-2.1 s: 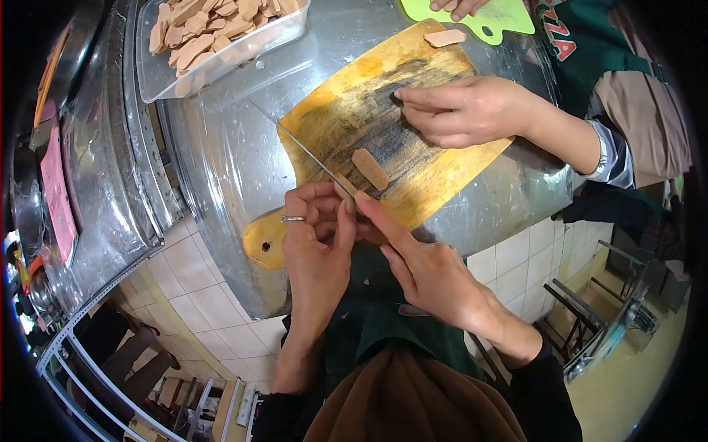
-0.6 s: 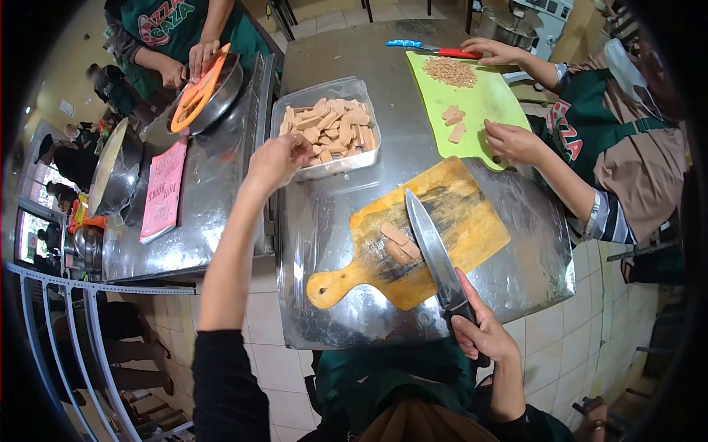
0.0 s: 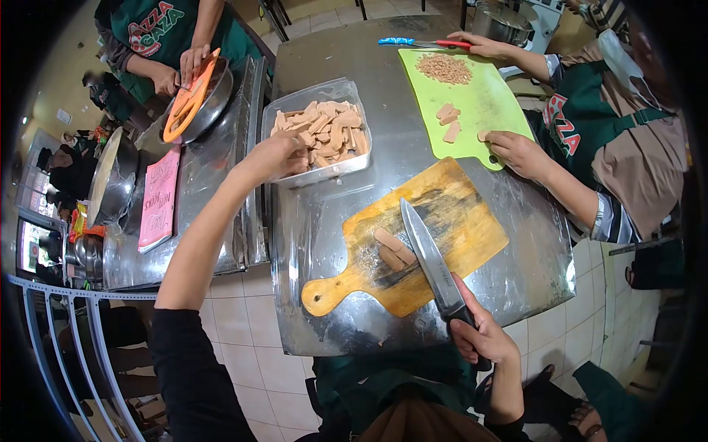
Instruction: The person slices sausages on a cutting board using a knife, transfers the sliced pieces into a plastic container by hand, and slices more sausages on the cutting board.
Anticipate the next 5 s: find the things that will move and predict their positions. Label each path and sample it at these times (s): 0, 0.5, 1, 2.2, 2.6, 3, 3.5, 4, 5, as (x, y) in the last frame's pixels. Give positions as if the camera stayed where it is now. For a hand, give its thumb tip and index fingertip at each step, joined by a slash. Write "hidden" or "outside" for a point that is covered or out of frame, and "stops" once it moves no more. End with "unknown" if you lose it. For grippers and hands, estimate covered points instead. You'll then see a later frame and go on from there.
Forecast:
large kitchen knife with black handle: (438, 278) (437, 282) (438, 276) (412, 286) (408, 281) (397, 281) (394, 292) (387, 286) (378, 261)
left hand: (301, 163)/(300, 159) (295, 153)/(299, 147) (274, 158)/(278, 153) (382, 282)/(369, 266) (368, 269)/(357, 258) (376, 273)/(365, 265) stops
right hand: (451, 328)/(451, 280) (450, 330)/(451, 281) (450, 327)/(451, 279) (435, 338)/(433, 293) (431, 338)/(431, 294) (423, 345)/(423, 301) (429, 361)/(425, 316) (426, 351)/(418, 306) (408, 324)/(403, 278)

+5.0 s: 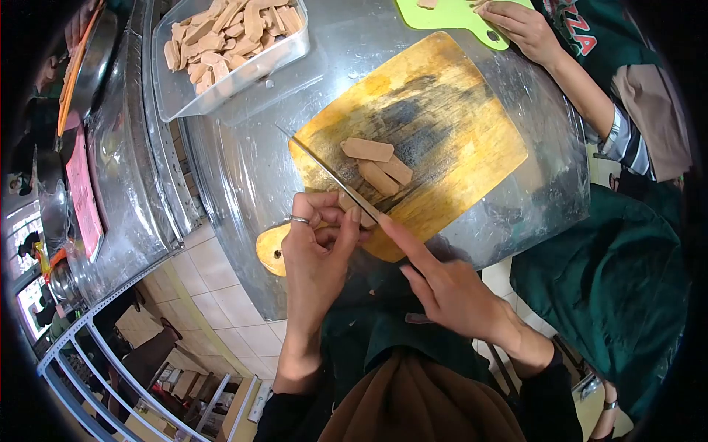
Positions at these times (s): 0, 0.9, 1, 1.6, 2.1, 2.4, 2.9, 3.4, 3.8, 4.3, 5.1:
large kitchen knife with black handle: (350, 192) (381, 206) (383, 212) (379, 239) (345, 203) (340, 196) (348, 197) (394, 214) (405, 217) (396, 203) (396, 203)
left hand: (354, 210)/(339, 199) (348, 206)/(333, 196) (349, 206)/(334, 196) (344, 209)/(331, 200) (345, 210)/(335, 201) (348, 210)/(338, 204) (347, 205)/(335, 201) (345, 206)/(333, 200) (296, 179)/(292, 167) (231, 67)/(223, 27) (220, 70)/(223, 48)
right hand: (407, 275)/(393, 215) (436, 283)/(428, 229) (436, 293)/(432, 239) (439, 320)/(427, 269) (411, 286)/(392, 229) (399, 280)/(388, 218) (413, 279)/(399, 221) (441, 269)/(435, 230) (447, 273)/(427, 221) (448, 268)/(425, 220) unknown

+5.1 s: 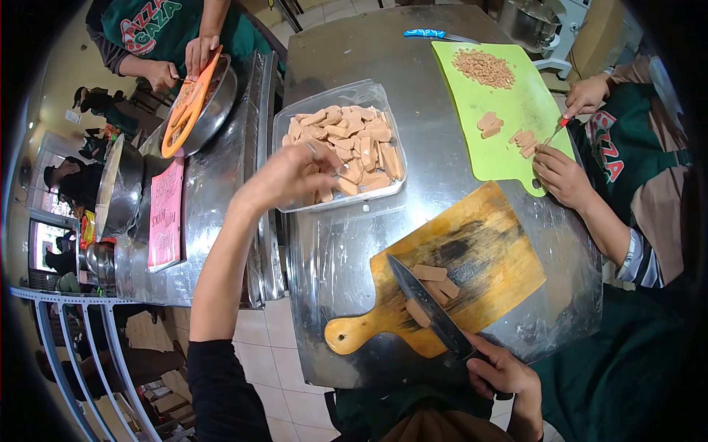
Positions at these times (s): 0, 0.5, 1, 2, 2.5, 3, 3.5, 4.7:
large kitchen knife with black handle: (438, 316) (439, 316) (460, 303) (461, 300) (462, 300) (465, 306) (445, 338) (436, 333)
sausage piece: hidden (326, 163) (347, 208) (393, 310) (393, 310) (393, 310) (394, 309) (402, 304)
small pile of sausage slices: (436, 283) (436, 283) (459, 263) stops
left hand: (331, 186)/(336, 168) (327, 175)/(324, 160) (376, 326)/(382, 305) (330, 191)/(306, 159) (294, 146)/(294, 132) (332, 228)/(333, 209) (386, 320)/(388, 304) (407, 313)/(393, 293)

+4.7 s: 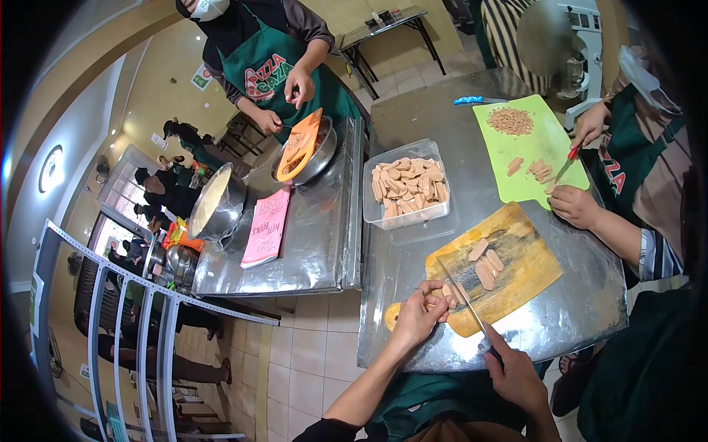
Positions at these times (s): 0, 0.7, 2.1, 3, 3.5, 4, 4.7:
large kitchen knife with black handle: (468, 304) (488, 290) (460, 318) (459, 324) (450, 298) (449, 292) (456, 291)
right hand: (488, 359)/(490, 323) (497, 344)/(503, 310) (475, 379)/(476, 334) (475, 381)/(476, 340) (466, 354)/(467, 315) (464, 349)/(470, 309) (478, 345)/(479, 308)

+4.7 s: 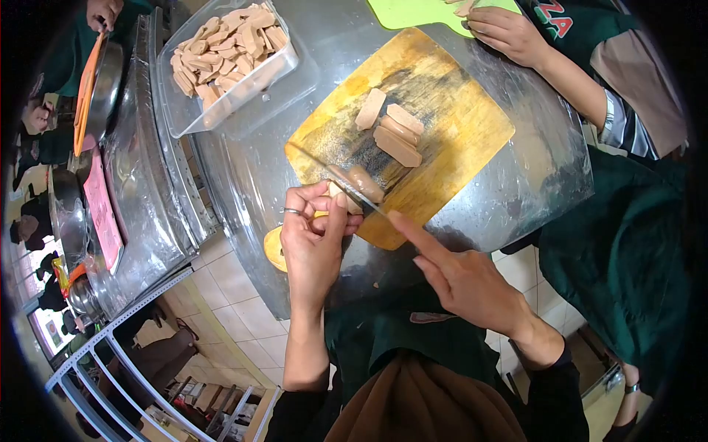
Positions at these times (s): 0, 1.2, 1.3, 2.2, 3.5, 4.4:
large kitchen knife with black handle: (356, 191) (367, 229) (362, 224) (355, 207) (412, 198) (395, 221)
sausage piece: (366, 183) (388, 187) stops
left hand: (340, 197)/(327, 187) (333, 200)/(327, 195) (335, 198)/(329, 195) (337, 198)/(329, 196) (325, 241)/(299, 208) (329, 254)/(311, 229)
right hand: (423, 265)/(406, 211) (430, 308)/(411, 262) (422, 301)/(406, 249) (410, 281)/(397, 227) (465, 272)/(451, 221) (453, 289)/(440, 240)

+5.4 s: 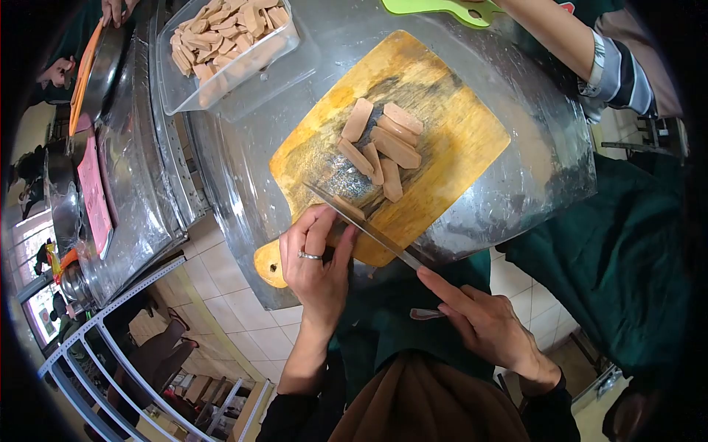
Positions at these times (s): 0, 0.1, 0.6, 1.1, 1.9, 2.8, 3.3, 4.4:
large kitchen knife with black handle: (383, 240) (382, 240) (378, 238) (352, 212) (372, 234) (349, 216) (362, 227) (349, 212)
right hand: (448, 311)/(427, 267) (450, 312)/(425, 267) (454, 310)/(421, 259) (422, 281)/(399, 232) (444, 311)/(418, 258) (419, 288)/(396, 236) (436, 304)/(411, 252) (419, 281)/(396, 232)

